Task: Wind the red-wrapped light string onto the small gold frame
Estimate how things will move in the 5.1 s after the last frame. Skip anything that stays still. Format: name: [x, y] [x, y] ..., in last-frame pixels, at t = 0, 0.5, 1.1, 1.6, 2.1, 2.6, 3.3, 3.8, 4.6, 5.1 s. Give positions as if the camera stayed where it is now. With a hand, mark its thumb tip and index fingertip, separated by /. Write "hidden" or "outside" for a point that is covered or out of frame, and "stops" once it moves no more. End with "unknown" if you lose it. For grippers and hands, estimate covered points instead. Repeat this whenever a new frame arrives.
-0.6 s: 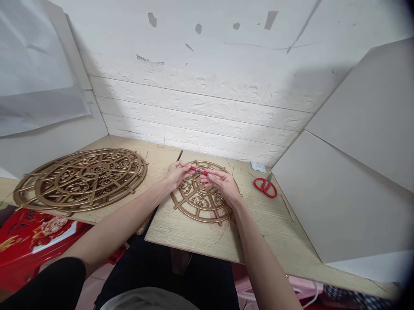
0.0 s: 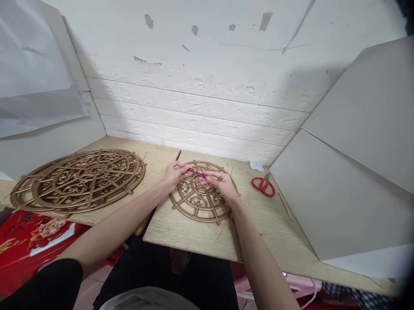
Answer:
left hand: [191, 166]/[184, 167] [188, 164]/[181, 165] [187, 165]/[181, 165] [189, 165]/[183, 165] [188, 165]/[183, 165] [188, 165]/[183, 165] [190, 164]/[184, 165] [190, 165]/[185, 165] [191, 163]/[184, 164] [194, 163]/[192, 160]

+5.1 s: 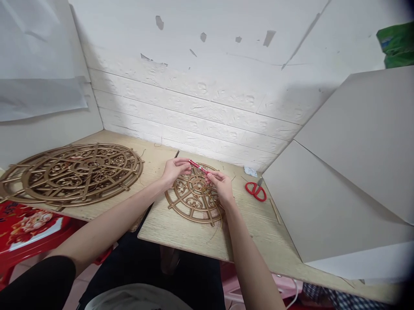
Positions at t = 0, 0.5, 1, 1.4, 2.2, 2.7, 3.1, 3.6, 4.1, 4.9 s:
left hand: [193, 164]/[191, 161] [189, 162]/[188, 160] [189, 162]/[189, 160] [191, 163]/[190, 160] [192, 164]/[189, 165] [192, 164]/[187, 165] [189, 162]/[182, 166] stops

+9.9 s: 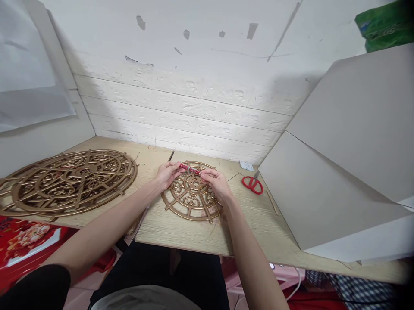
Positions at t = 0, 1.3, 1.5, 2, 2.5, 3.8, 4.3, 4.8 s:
left hand: [180, 164]/[177, 165] [179, 163]/[177, 164] [179, 163]/[177, 165] [180, 164]/[178, 164] [182, 163]/[178, 165] [183, 164]/[182, 161] stops

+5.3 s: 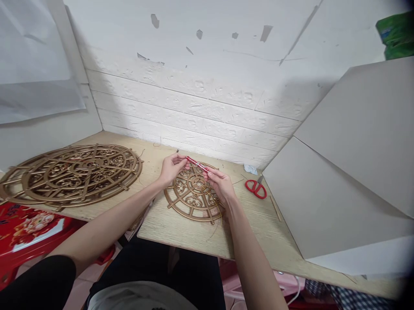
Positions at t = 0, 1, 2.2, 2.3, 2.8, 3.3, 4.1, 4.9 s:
red-wrapped light string battery: [197, 164] [195, 164] [185, 157] [186, 158] [187, 158] stops
left hand: [190, 160]/[188, 159] [188, 160]/[186, 158] [176, 154]/[171, 156] stops
right hand: [208, 174]/[206, 168] [206, 174]/[203, 168] [208, 175]/[205, 177] [203, 175]/[201, 177] [196, 180]/[194, 177] [195, 180]/[193, 181] [215, 170]/[213, 169] [228, 165]/[228, 165]

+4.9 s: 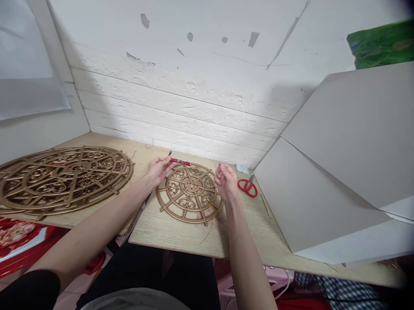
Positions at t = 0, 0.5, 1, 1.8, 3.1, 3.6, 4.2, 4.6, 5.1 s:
red-wrapped light string battery: [180, 162] [185, 165] [187, 167] [188, 168] stops
left hand: [171, 158]/[165, 160] [175, 162]/[171, 163] [177, 164]/[174, 165] [178, 166]/[175, 166] [180, 166]/[175, 167] [180, 165]/[174, 166] stops
right hand: [220, 165]/[220, 166] [203, 169]/[203, 169] [199, 171]/[199, 170] [197, 172]/[197, 168] [198, 174]/[197, 170] [199, 172]/[198, 169] stops

